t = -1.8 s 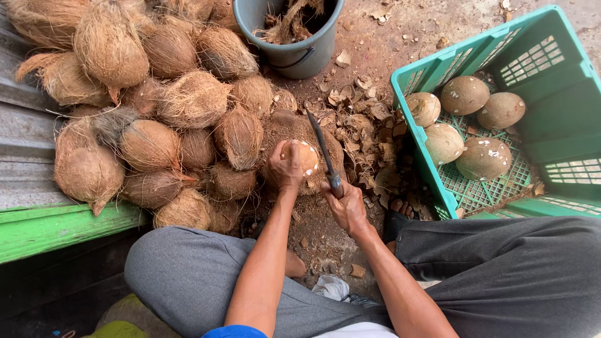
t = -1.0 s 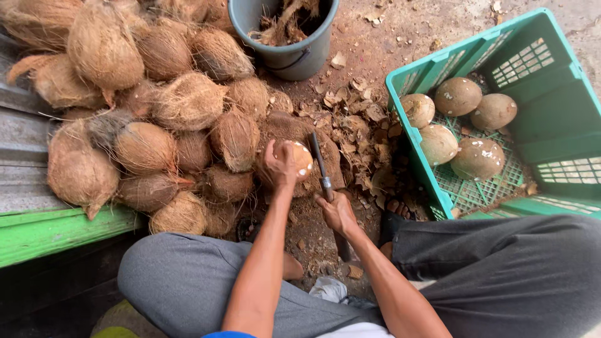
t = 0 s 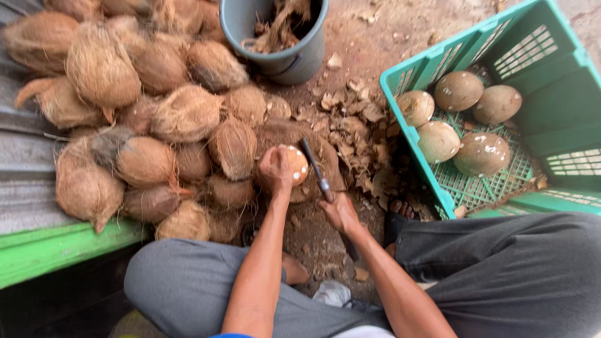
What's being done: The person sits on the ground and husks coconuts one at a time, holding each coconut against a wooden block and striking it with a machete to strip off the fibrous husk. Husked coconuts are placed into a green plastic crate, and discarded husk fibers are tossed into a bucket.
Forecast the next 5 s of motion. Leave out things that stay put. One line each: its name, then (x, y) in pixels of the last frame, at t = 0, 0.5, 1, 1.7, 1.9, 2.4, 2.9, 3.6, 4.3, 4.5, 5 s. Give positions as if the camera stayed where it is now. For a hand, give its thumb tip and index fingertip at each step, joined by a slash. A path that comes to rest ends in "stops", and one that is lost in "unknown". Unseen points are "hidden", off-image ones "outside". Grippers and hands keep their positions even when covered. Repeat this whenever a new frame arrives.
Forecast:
wooden-handled chopping blade: (325, 188) (322, 188) (320, 187) (321, 185) (324, 180) (336, 174) (319, 184) (322, 186) (325, 185) stops
left hand: (282, 142)/(278, 143) (282, 146)/(284, 146) (287, 145)/(284, 148) (288, 147)/(283, 150) (289, 149)/(281, 150) (300, 157)/(275, 145) (285, 149)/(280, 150) (286, 146)/(273, 157) (284, 147)/(281, 151) (285, 145)/(286, 148) (286, 144)/(275, 152)
right hand: (317, 201)/(323, 210) (320, 200)/(321, 206) (315, 199)/(321, 207) (313, 198)/(327, 206) (316, 196)/(325, 205) (322, 182)/(332, 194) (312, 196)/(325, 205) (314, 196)/(323, 206) (319, 198)/(329, 204) stops

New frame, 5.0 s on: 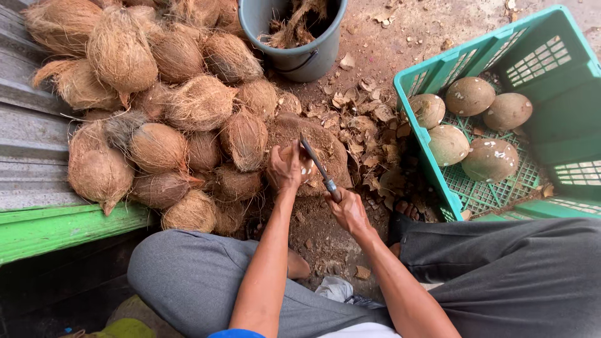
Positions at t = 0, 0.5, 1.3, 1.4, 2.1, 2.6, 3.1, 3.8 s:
small husked coconut with white chips: (292, 164) (294, 161) (289, 163) (290, 160) (294, 162) (291, 164) (285, 168) (347, 155)
wooden-handled chopping blade: (332, 187) (331, 182) (328, 185) (330, 185) (329, 183) (330, 182) (326, 171) (330, 182)
left hand: (295, 139)/(283, 147) (292, 139)/(294, 147) (291, 137)/(288, 149) (295, 138)/(283, 139) (292, 141)/(290, 142) (292, 140)/(284, 143) (270, 159)/(273, 145) (317, 137)/(344, 131)
right hand: (327, 194)/(334, 206) (322, 192)/(330, 202) (322, 196)/(327, 202) (320, 196)/(327, 206) (326, 190)/(332, 201) (324, 196)/(323, 199) (323, 178)/(336, 163) (334, 175)/(346, 132)

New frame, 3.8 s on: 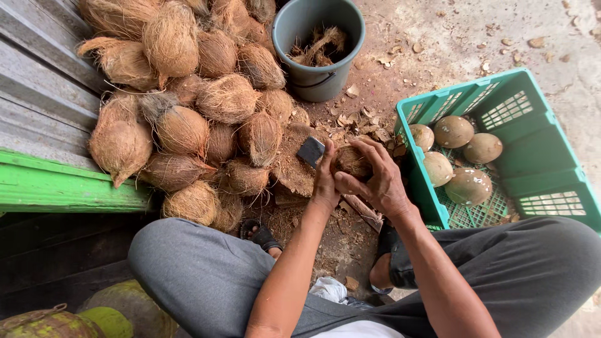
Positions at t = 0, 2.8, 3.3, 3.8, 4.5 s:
small husked coconut with white chips: (351, 163) outside outside outside outside
left hand: (325, 145)/(346, 146) outside outside outside outside

